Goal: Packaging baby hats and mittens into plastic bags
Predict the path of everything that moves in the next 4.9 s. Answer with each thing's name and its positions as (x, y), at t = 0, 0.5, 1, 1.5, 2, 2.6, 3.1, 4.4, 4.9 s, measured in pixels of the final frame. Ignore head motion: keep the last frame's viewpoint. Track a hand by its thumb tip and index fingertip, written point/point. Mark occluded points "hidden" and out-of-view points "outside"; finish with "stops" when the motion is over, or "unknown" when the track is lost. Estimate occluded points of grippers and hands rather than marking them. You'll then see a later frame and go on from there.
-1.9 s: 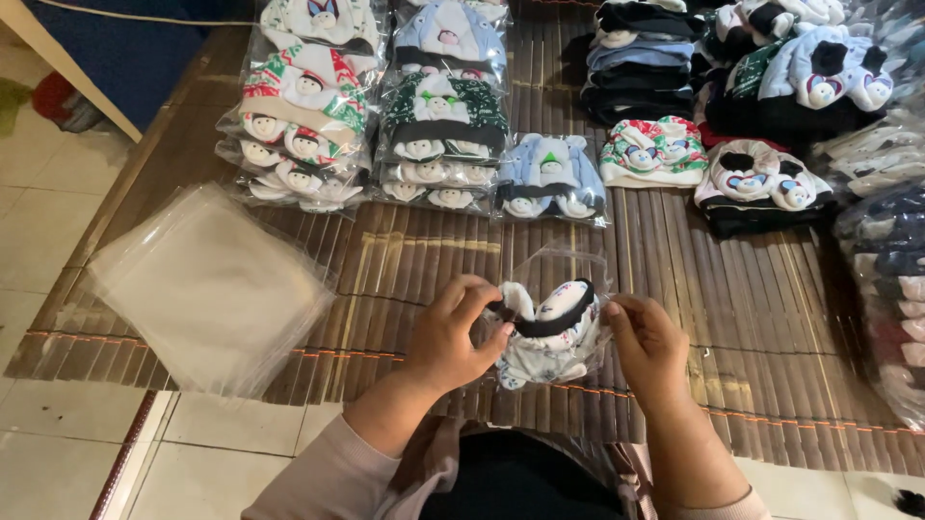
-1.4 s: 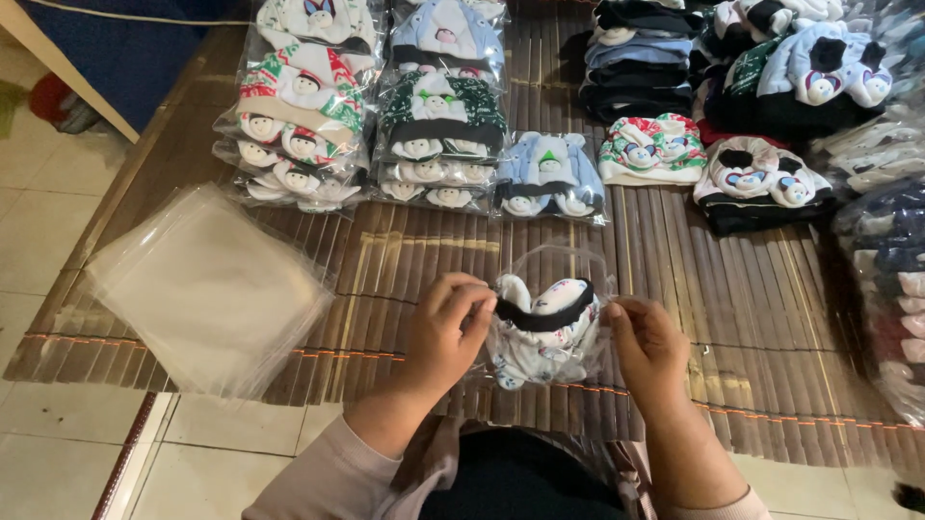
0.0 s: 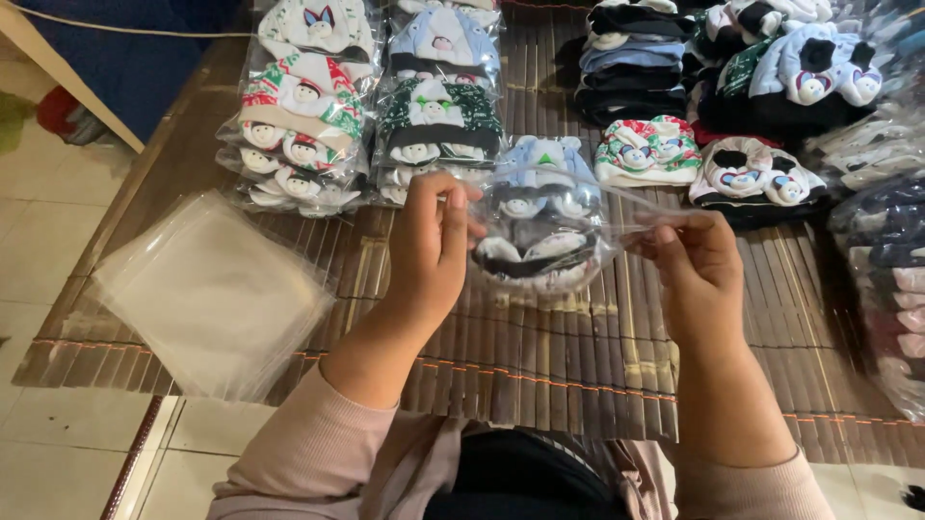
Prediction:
white snowman hat set in clear plastic bag: (538, 253) (534, 294) (537, 293) (540, 292) (540, 286) (539, 291) (542, 285) (533, 285) (535, 289)
left hand: (453, 196)/(462, 197) (494, 414)/(492, 390) (532, 404)/(549, 382) (533, 383)/(557, 360) (506, 279)/(496, 243) (510, 291)/(493, 249) (527, 315)/(526, 264) (533, 356)/(540, 288) (504, 318)/(478, 267)
right hand: (665, 226)/(669, 225) (638, 372)/(629, 363) (582, 470)/(549, 446) (531, 411)/(532, 359) (497, 337)/(519, 293) (520, 352)/(514, 315) (523, 361)/(529, 313) (543, 320)/(545, 273) (593, 294)/(612, 259)

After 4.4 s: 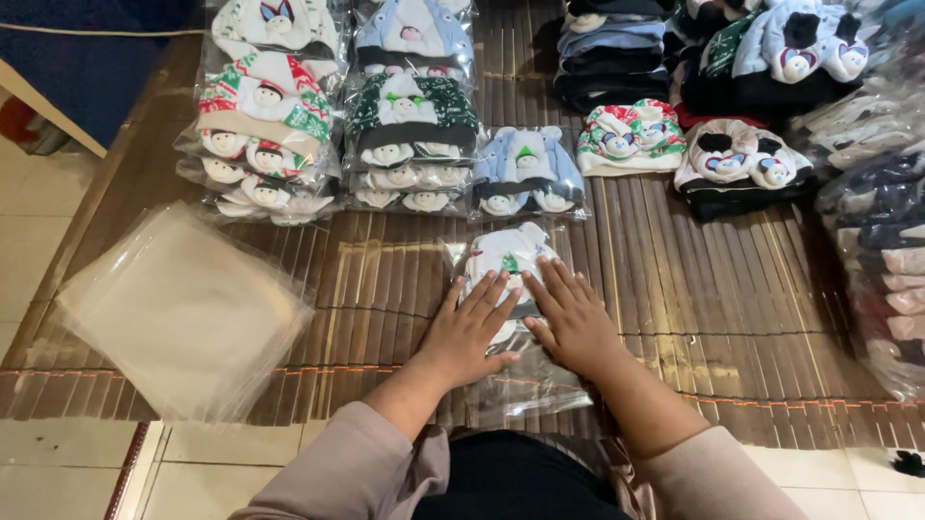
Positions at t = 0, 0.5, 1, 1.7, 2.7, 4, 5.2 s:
white snowman hat set in clear plastic bag: (513, 286) (516, 290) (514, 287) (512, 291) (512, 292) (519, 294) (529, 297)
left hand: (516, 359)/(519, 290) (485, 321)/(456, 270) (468, 338)/(452, 330) (470, 336)/(453, 321) (454, 342)/(448, 325) (447, 329)/(444, 309) (523, 292)/(532, 248)
right hand: (524, 322)/(524, 274) (575, 291)/(592, 256) (583, 329)/(588, 320) (575, 337)/(576, 329) (579, 341)/(575, 325) (589, 356)/(605, 317) (529, 287)/(541, 255)

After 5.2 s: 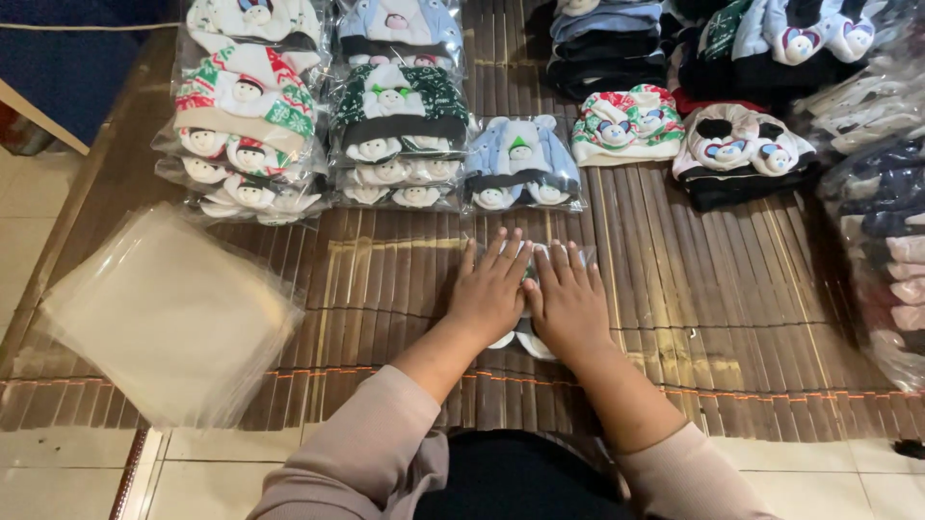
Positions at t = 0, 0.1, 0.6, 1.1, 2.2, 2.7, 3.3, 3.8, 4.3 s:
left hand: (521, 290)/(529, 244) (523, 289)/(531, 243) (520, 287)/(529, 246) (519, 288)/(528, 245) (519, 288)/(529, 245) (518, 290)/(529, 245) (518, 290)/(529, 245) (519, 284)/(526, 240) (469, 300)/(458, 265)
right hand: (527, 285)/(539, 250) (528, 285)/(539, 247) (528, 282)/(538, 249) (529, 282)/(537, 249) (527, 283)/(538, 249) (528, 284)/(538, 248) (527, 284)/(538, 248) (526, 285)/(538, 249) (491, 382)/(481, 302)

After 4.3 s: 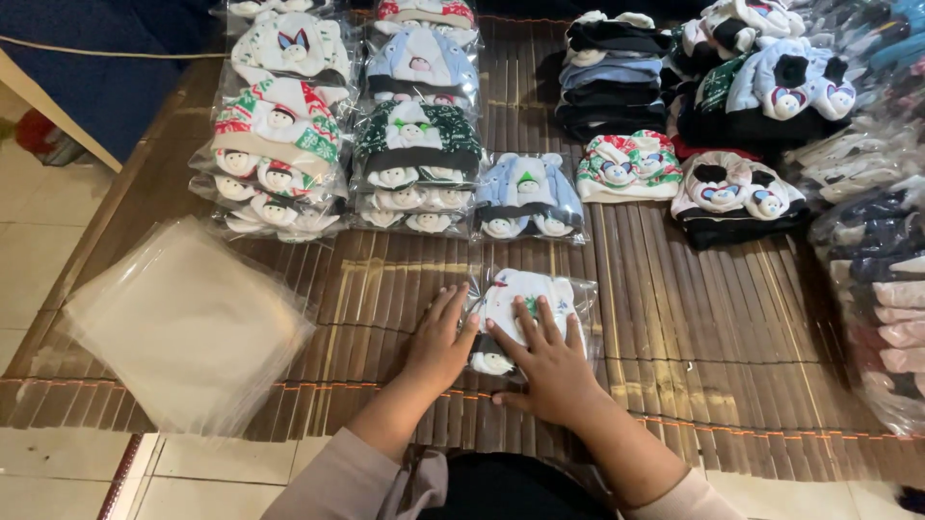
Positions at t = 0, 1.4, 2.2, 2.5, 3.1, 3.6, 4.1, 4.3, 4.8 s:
white snowman hat set in clear plastic bag: (532, 321) (636, 158) (540, 188) stops
pink and white baby hat with ears: (737, 192) (737, 192) (737, 192) (737, 192) (737, 192) (749, 178) (546, 329) (536, 336) (526, 339)
pink baby mitten with black cuff: (714, 188) (714, 188) (714, 188) (714, 188) (714, 188) (767, 147) (506, 332) (491, 343) (494, 358)
pink baby mitten with black cuff: (766, 196) (766, 196) (766, 196) (766, 196) (775, 183) (798, 164) (559, 333) (546, 345) (543, 360)
left hand: (478, 319)/(468, 285) (446, 324)/(460, 306) (452, 334)/(465, 330) (451, 339)/(464, 333) (448, 344)/(463, 337) (444, 345)/(462, 340) (464, 336)/(477, 329) (475, 360)/(468, 325) (500, 401)/(506, 353)
right hand: (496, 401)/(489, 321) (616, 207)/(647, 150) (544, 240)/(516, 203) (550, 237)/(536, 189) (729, 218)/(723, 181) (780, 192)/(780, 161) (531, 361)/(522, 335) (506, 386)/(494, 346) (540, 394)/(529, 359)

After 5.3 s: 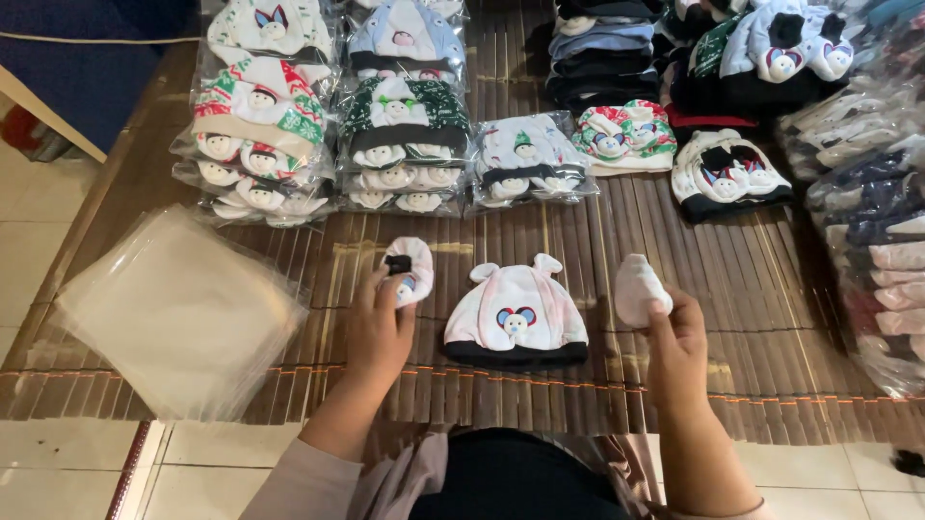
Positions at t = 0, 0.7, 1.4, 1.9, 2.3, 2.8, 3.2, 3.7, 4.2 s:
pink and white baby hat with ears: (516, 313) (513, 310) (528, 274) (513, 281) (516, 280) (519, 286) (526, 278) (525, 275) (520, 282)
pink baby mitten with black cuff: (408, 270) (414, 288) (414, 288) (414, 288) (414, 288) (414, 288) (414, 288) (414, 288) (405, 286)
pink baby mitten with black cuff: (637, 290) (612, 301) (612, 301) (612, 301) (616, 295) (633, 288) (532, 290) (555, 300) (525, 322)
left hand: (411, 305)/(403, 278) (468, 348)/(469, 328) (449, 262)/(449, 247) (481, 313)/(500, 294) (526, 299)/(531, 295) (514, 270)/(518, 268) (516, 269)/(522, 255) (515, 307)/(531, 285) (447, 298)/(439, 285)
right hand: (658, 304)/(660, 292) (564, 342)/(564, 336) (610, 270)/(598, 255) (571, 330)/(574, 290) (599, 334)/(593, 303) (650, 305)/(670, 287) (526, 350)/(511, 312) (544, 330)/(545, 306) (421, 330)/(413, 292)

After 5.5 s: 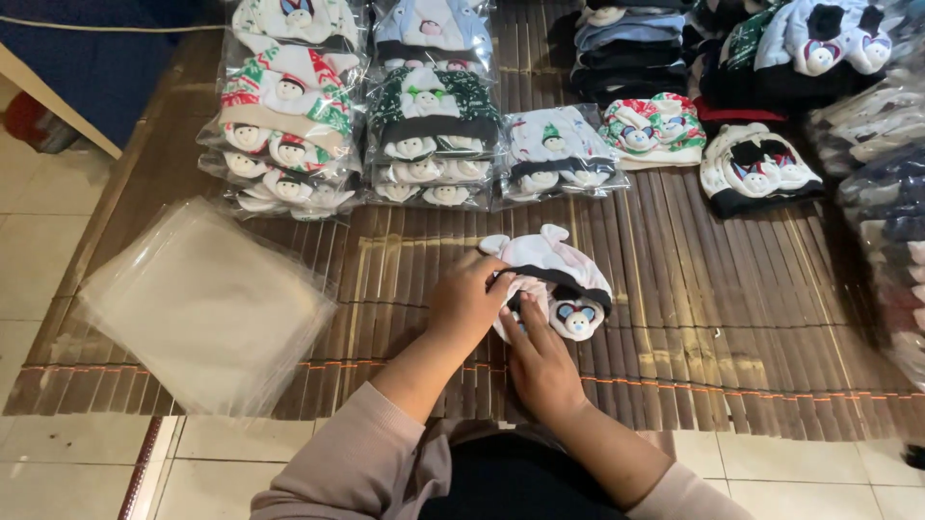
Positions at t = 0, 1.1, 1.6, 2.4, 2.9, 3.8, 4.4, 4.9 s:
pink and white baby hat with ears: (549, 274) (534, 275) (531, 281) (532, 285) (532, 284) (530, 283) (530, 285) (527, 272)
pink baby mitten with black cuff: (520, 303) (515, 318) (507, 334) (507, 334) (507, 334) (507, 334) (501, 334) hidden
pink baby mitten with black cuff: (575, 313) (575, 313) (575, 313) (575, 313) (575, 313) (575, 313) (560, 344) hidden
left hand: (509, 279)/(506, 272) (481, 307)/(490, 305) (470, 327)/(481, 307) (489, 326)/(517, 301) (526, 288)/(529, 254) (495, 293)/(464, 291) (496, 293)/(466, 273) (524, 283)/(503, 247)
right hand: (515, 338)/(500, 306) (488, 352)/(493, 331) (533, 366)/(518, 333) (569, 337)/(563, 302) (536, 280)/(534, 240) (565, 298)/(600, 297) (563, 303)/(589, 283) (537, 281)/(555, 255)

